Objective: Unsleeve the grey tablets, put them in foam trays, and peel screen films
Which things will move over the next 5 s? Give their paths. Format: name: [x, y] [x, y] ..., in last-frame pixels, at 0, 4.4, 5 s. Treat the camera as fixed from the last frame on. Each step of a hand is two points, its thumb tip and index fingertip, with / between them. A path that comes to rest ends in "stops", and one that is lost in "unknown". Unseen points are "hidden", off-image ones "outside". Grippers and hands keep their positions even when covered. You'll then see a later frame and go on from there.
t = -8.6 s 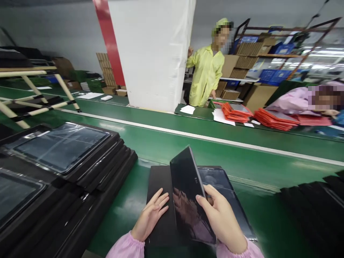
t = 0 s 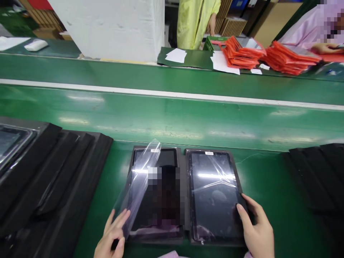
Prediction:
clear screen film: [137, 186] [150, 191] [154, 193]
left hand: [121, 234]/[122, 243] [136, 222]/[151, 222] [201, 247]/[203, 232]

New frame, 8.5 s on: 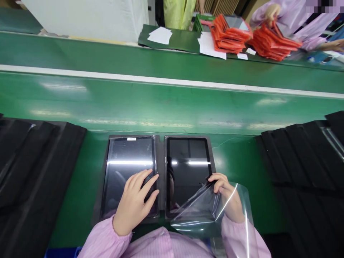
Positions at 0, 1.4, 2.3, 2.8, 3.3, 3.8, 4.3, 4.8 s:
grey tablet with white label: [131, 177] [131, 177] [131, 177] [131, 177] [131, 177] [140, 181] [139, 186] hidden
grey tablet with white label: [189, 176] [189, 176] [189, 176] [189, 176] [189, 176] [191, 183] [203, 210] [152, 189]
clear screen film: [131, 177] [131, 177] [131, 177] [131, 177] [131, 177] [140, 181] [139, 186] hidden
clear screen film: [215, 215] [208, 218] [202, 216] [198, 200] [186, 171] [190, 170] [199, 180] [160, 171]
left hand: [154, 188]/[158, 176] [152, 190]/[157, 178] [151, 190]/[158, 176] [144, 190]/[149, 174] [127, 198]/[119, 178] [122, 193]/[113, 172] [120, 181]/[124, 168] unknown
right hand: [217, 185]/[215, 194] [216, 187]/[211, 194] [212, 187]/[212, 195] [212, 185]/[210, 184] [192, 177]/[204, 164] [192, 169]/[213, 154] [209, 179]/[204, 170] [169, 161]/[168, 161]

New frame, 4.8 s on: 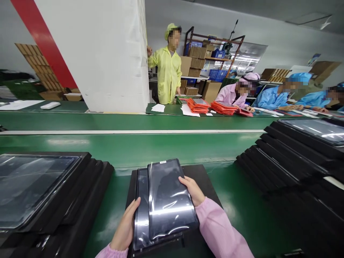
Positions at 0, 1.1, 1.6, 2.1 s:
grey tablet with white label: [170, 199] [169, 193] [172, 192] [165, 194]
right hand: [178, 176]/[176, 181] [165, 167]/[164, 147] [163, 149]/[163, 140] [160, 151]/[160, 142]

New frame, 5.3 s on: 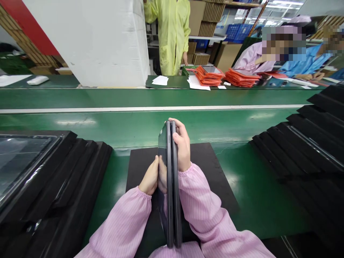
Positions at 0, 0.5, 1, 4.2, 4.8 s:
grey tablet with white label: [166, 183] [167, 193] [170, 193] [184, 181] [182, 188]
grey tablet with white label: [176, 183] [180, 193] [183, 193] [202, 182] [207, 191]
right hand: [173, 133]/[170, 120] [190, 135]/[173, 127] [190, 141]/[177, 139] [203, 127]/[176, 127] [226, 133]/[206, 159]

